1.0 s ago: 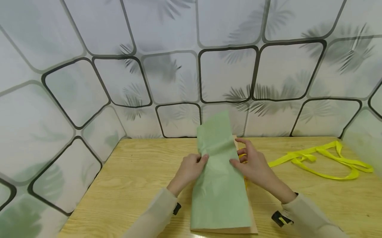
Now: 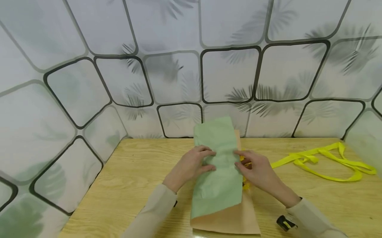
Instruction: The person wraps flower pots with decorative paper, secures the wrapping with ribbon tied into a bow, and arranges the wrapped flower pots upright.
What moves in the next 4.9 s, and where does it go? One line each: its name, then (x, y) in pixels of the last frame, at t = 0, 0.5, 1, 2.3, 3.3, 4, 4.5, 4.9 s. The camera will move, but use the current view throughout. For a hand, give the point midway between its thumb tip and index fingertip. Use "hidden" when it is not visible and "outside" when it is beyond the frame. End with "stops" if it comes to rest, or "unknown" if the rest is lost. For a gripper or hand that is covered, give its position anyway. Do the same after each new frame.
green and peach wrapping paper: (220, 174) (220, 174) (220, 175) (229, 173) (225, 160) (223, 156) stops
yellow sunflower pot: (245, 173) (245, 173) (245, 173) (241, 148) (223, 134) (208, 134) (211, 134) (211, 134)
left hand: (216, 162) (216, 162) (216, 161) (216, 157) (210, 155) (208, 152) (207, 152) (194, 149)
right hand: (236, 158) (263, 166) (280, 168) (252, 169) (236, 170) (222, 163) (216, 162) (212, 161)

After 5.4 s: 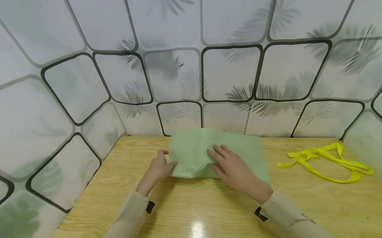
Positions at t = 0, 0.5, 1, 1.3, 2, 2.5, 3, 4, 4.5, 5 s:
left hand: (172, 156) (171, 158) (174, 156) (173, 155) (174, 155) (176, 148) (180, 151) (184, 156) (174, 146) (172, 148)
right hand: (209, 159) (204, 159) (201, 160) stops

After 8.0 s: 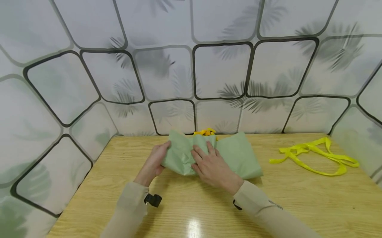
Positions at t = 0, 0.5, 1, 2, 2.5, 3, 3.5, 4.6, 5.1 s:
green and peach wrapping paper: (211, 155) (213, 154) (213, 154) (220, 155) (221, 156) (222, 156) (222, 155) (225, 160) (225, 160)
left hand: (172, 144) (181, 142) (184, 141) (194, 152) (201, 150) (204, 152) (205, 154) (203, 161) (206, 165)
right hand: (192, 158) (197, 155) (198, 155) (204, 155) (210, 144) (207, 146) (208, 148) (210, 153) (211, 153)

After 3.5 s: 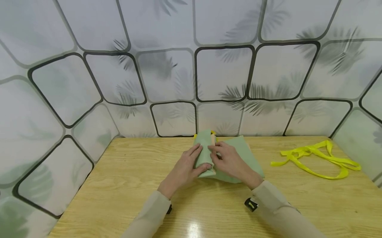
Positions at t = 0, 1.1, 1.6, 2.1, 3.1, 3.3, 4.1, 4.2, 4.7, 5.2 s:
left hand: (206, 155) (204, 163) (207, 167) (206, 167) (204, 168) (204, 168) (204, 168) (205, 168) stops
right hand: (209, 150) (211, 155) (212, 155) (210, 169) (210, 169) (209, 170) (210, 169) (211, 169) (211, 169) (226, 157)

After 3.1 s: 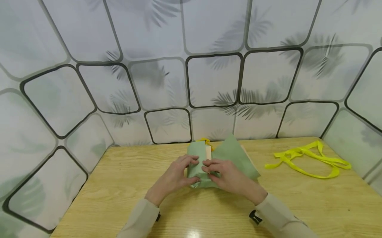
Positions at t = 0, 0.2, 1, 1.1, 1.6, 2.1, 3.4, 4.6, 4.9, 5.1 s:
left hand: (199, 173) (199, 173) (199, 172) (199, 172) (200, 171) (201, 170) (208, 168) (216, 166) stops
right hand: (205, 173) (204, 175) (205, 174) (205, 174) (206, 173) (220, 160) (251, 164) stops

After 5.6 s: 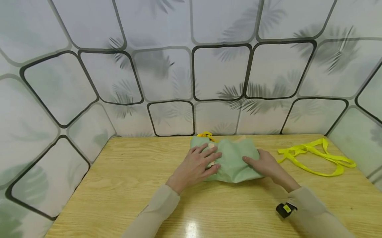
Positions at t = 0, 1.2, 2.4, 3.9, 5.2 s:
right hand: (248, 155) (245, 146) (238, 139) (249, 145) (258, 148)

